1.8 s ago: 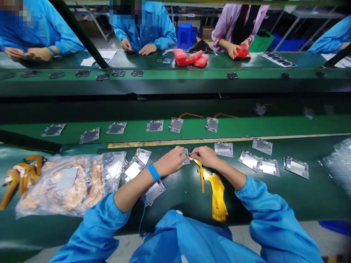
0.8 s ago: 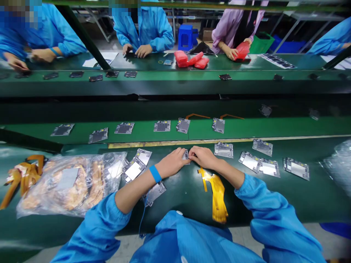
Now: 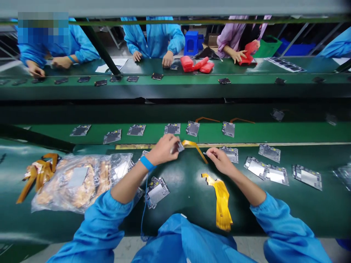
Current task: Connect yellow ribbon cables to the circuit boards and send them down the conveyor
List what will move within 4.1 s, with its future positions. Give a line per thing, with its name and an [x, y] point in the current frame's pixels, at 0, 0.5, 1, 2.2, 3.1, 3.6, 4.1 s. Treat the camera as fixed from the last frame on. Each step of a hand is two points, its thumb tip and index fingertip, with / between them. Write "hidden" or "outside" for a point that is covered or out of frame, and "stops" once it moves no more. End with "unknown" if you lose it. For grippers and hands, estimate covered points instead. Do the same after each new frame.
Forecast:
grey circuit board: [178, 146] [165, 126] [173, 127] stops
grey circuit board: [172, 129] [172, 129] [185, 130] [186, 157] stops
yellow ribbon cable: [196, 147] [173, 115] [186, 114] stops
left hand: [175, 152]/[179, 143] [173, 136]/[178, 127] [177, 137]/[183, 125] [182, 162]/[187, 159] [182, 162]/[184, 160] [183, 162]/[185, 160] [184, 163]/[191, 160]
right hand: [206, 153]/[207, 157] [209, 168]/[211, 171] [207, 179]/[207, 179] [195, 157]/[195, 160] stops

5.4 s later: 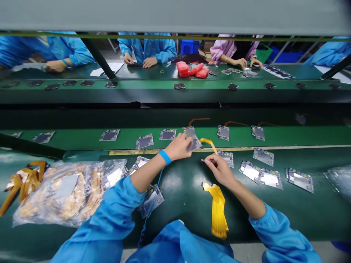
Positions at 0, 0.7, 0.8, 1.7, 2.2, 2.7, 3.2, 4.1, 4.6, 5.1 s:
grey circuit board: [192, 141] [219, 133] stops
grey circuit board: [168, 134] [178, 134] [179, 134] [188, 168] stops
yellow ribbon cable: [211, 143] [225, 120] stops
yellow ribbon cable: hidden hidden hidden [216, 200] [211, 195] [202, 185] [201, 184] [202, 183] [204, 186] [204, 178]
left hand: [190, 150]/[191, 144] [171, 139]/[177, 129] [172, 139]/[178, 129] [180, 175]/[187, 166] [182, 173]/[189, 169] [182, 172]/[184, 169] [182, 173]/[184, 170] [184, 172]/[192, 168] [185, 172]/[191, 169] [181, 173]/[190, 163]
right hand: [205, 160]/[205, 164] [211, 184]/[211, 182] [207, 188]/[207, 184] [209, 177]/[208, 178] [200, 177]/[201, 179] [194, 165]/[194, 167] [195, 165]/[194, 168] [194, 166]/[193, 167] [193, 166]/[192, 167] [203, 157]/[203, 160]

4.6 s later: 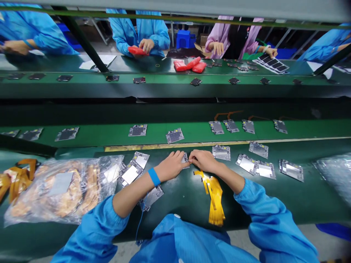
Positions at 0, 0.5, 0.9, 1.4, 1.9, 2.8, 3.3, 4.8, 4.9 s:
grey circuit board: [184, 159] [186, 161] [199, 125] [206, 126] stops
grey circuit board: [174, 136] [174, 136] [182, 134] [189, 133] [186, 157] [184, 161] [182, 161] [180, 160] [178, 157]
yellow ribbon cable: [203, 178] [203, 169] [203, 114] [214, 113] stops
yellow ribbon cable: hidden hidden [214, 166] [213, 168] [222, 181] [202, 175] [200, 175] [198, 169] [197, 166]
left hand: [183, 166]/[189, 163] [179, 168]/[188, 158] [190, 133]/[188, 124] [183, 141]/[184, 130] [176, 163]/[184, 150] [179, 166]/[182, 163] [179, 167]/[181, 164] [175, 167]/[179, 161] [174, 165]/[178, 157]
right hand: [191, 160]/[190, 161] [201, 151]/[200, 155] [214, 156]/[211, 157] [215, 167]/[211, 166] [213, 165]/[214, 165] [192, 159]/[192, 162] [191, 159]/[190, 161] [193, 154]/[193, 157] [198, 153]/[198, 156]

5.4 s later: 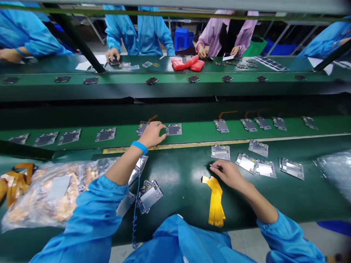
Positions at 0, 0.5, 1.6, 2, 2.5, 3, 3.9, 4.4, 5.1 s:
grey circuit board: [144, 129] [155, 130] stops
grey circuit board: [173, 129] [180, 130] [182, 158] [181, 158] [180, 157] [181, 157] [181, 156] [182, 158] [155, 133]
grey circuit board: [106, 134] [106, 134] [106, 134] [106, 134] [106, 134] [106, 134] [106, 134] [106, 134] [140, 134]
yellow ribbon cable: [152, 118] [202, 117] stops
yellow ribbon cable: hidden [210, 202] [200, 173] [198, 172] [198, 172] [198, 171] [200, 176] [198, 170] [170, 116]
left hand: [164, 134]/[165, 127] [175, 136]/[181, 126] [179, 163]/[184, 159] [179, 163]/[181, 159] [179, 163]/[180, 160] [181, 163]/[186, 158] [182, 162]/[187, 160] [179, 162]/[184, 156] [160, 131]/[155, 120]
right hand: [211, 168]/[213, 172] [207, 182]/[207, 182] [191, 157]/[191, 159] [190, 156]/[190, 158] [190, 156]/[190, 158] [190, 156]/[189, 157] [188, 154]/[186, 155] [191, 152]/[191, 155] [210, 162]/[209, 160]

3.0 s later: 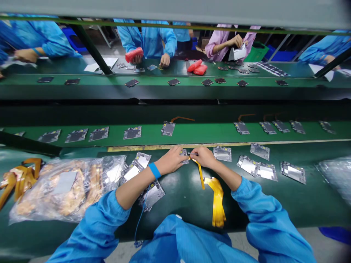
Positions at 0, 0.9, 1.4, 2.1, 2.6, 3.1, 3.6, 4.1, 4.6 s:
grey circuit board: [184, 156] [185, 155] [185, 157] [162, 131] [173, 131] stops
grey circuit board: [132, 132] [132, 132] [132, 132] [146, 133] [153, 133] [171, 149] [183, 162] stops
yellow ribbon cable: [200, 170] [203, 175] [201, 169] [175, 116] [184, 119] stops
yellow ribbon cable: hidden hidden hidden hidden hidden [211, 198] [208, 186] [203, 174] [201, 174]
left hand: [182, 163]/[188, 158] [184, 162]/[188, 160] [181, 162]/[186, 157] [163, 131]/[158, 121] [149, 140]/[153, 128] [165, 156]/[170, 143] [179, 169]/[186, 162] [179, 168]/[182, 165] [178, 168]/[182, 165]
right hand: [191, 156]/[190, 158] [189, 154]/[187, 155] [193, 153]/[192, 156] [211, 162]/[210, 161] [211, 179]/[211, 179] [209, 180]/[209, 182] [201, 171]/[202, 172] [192, 160]/[193, 163] [192, 160]/[192, 162]

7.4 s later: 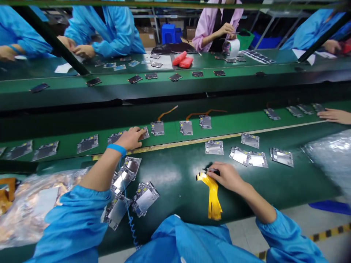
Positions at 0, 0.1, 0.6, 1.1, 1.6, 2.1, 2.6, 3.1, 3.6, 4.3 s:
grey circuit board: [143, 134] [144, 134] [147, 134] [172, 160] [173, 159] stops
yellow ribbon cable: hidden hidden [212, 190] [205, 182] [196, 173] [192, 171] [193, 170] [193, 169] [194, 169] [196, 173]
left hand: [140, 143]/[146, 131] [140, 142]/[146, 129] [144, 142]/[147, 128] [167, 167]/[174, 156] [171, 165]/[175, 162] [170, 165]/[173, 162] [170, 166]/[172, 163] [171, 166]/[173, 164] [172, 166]/[180, 161] [173, 165]/[179, 161]
right hand: [208, 172]/[209, 175] [205, 175]/[206, 175] [206, 172]/[209, 174] [193, 166]/[195, 169] [185, 160]/[186, 163] [181, 156]/[182, 158] stops

